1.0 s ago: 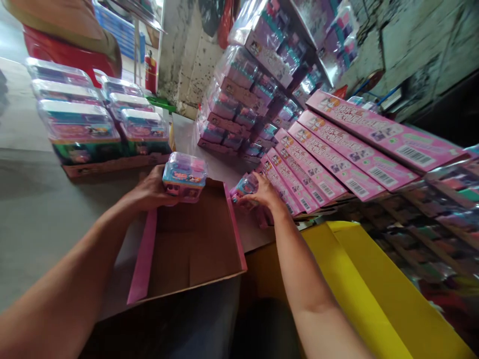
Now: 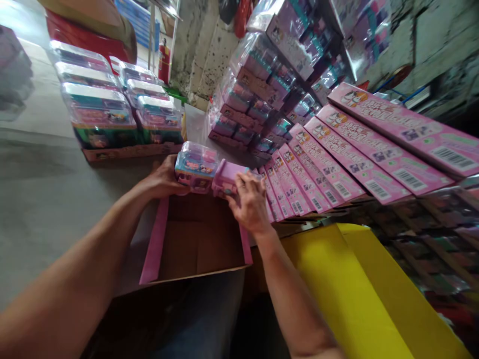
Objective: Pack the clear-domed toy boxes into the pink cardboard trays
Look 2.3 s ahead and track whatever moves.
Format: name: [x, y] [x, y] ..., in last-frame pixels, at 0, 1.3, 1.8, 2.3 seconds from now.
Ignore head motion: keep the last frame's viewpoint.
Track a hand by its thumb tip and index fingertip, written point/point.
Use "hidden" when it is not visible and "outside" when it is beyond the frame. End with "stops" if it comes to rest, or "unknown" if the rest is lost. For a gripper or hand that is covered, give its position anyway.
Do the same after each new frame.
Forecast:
clear-domed pink toy box: hidden [202, 171] [202, 171] [188, 158]
right hand: [230, 196]/[239, 171] [216, 201]/[207, 188] [214, 199]/[208, 186] [211, 196]/[208, 185]

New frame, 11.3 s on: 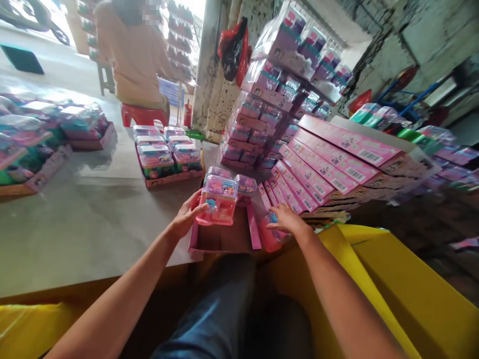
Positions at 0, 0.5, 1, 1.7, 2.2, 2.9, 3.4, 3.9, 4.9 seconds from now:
pink cardboard tray: [224, 232] [224, 232] [222, 232] [225, 231] [224, 232] [223, 234] [217, 232] [228, 223] [208, 214]
clear-domed coral-pink toy box: [219, 200] [226, 205] [236, 212] [226, 215] [221, 217] [214, 206] [214, 200] [216, 195] [216, 195]
clear-domed coral-pink toy box: [272, 230] [273, 226] [273, 220] [273, 220] [273, 220] [273, 220] [273, 220] [281, 222] [269, 222]
left hand: [209, 205]/[210, 189] [217, 214]/[215, 189] [197, 214]/[199, 205] [198, 214]/[201, 203] [197, 215]/[202, 205] [196, 218]/[203, 206] [205, 215]/[202, 210] [217, 209]/[205, 191] [244, 240]/[240, 238]
right hand: [269, 224]/[269, 208] [242, 212]/[251, 188] [230, 219]/[250, 204] [311, 176]/[320, 156] [233, 220]/[217, 199] [212, 213]/[217, 187] [203, 209]/[229, 185] [273, 223]/[295, 214] [260, 223]/[284, 214]

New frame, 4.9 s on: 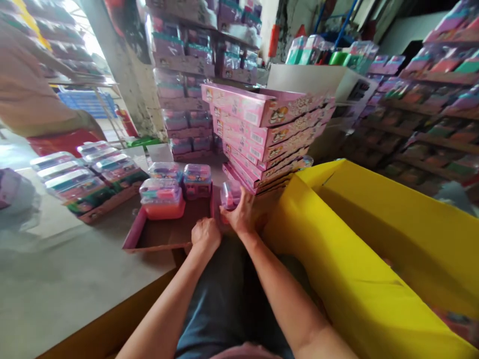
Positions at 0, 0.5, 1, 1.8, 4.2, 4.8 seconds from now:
pink cardboard tray: [171, 221] hidden hidden [182, 231] [192, 224] [191, 221]
clear-domed coral-pink toy box: [228, 201] [201, 196] [201, 192] [203, 199] [204, 197] [207, 196]
right hand: [223, 206]/[242, 187] [211, 200]/[217, 176] [190, 213]/[175, 208] [192, 228]/[185, 225] [220, 209]/[220, 211] [206, 212]/[219, 193]

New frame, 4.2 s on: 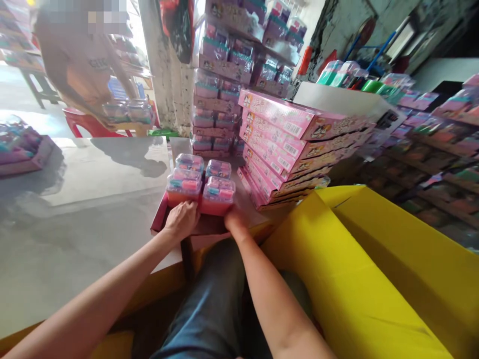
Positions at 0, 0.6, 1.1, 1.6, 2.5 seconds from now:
left hand: [198, 210]/[196, 211] [195, 218]/[203, 216] [198, 201]/[210, 182] [202, 195]/[209, 178] [222, 237]/[216, 234]
right hand: [231, 210]/[229, 212] [218, 210]/[234, 194] [223, 208]/[233, 186] [208, 214]/[202, 212] [221, 214]/[215, 211]

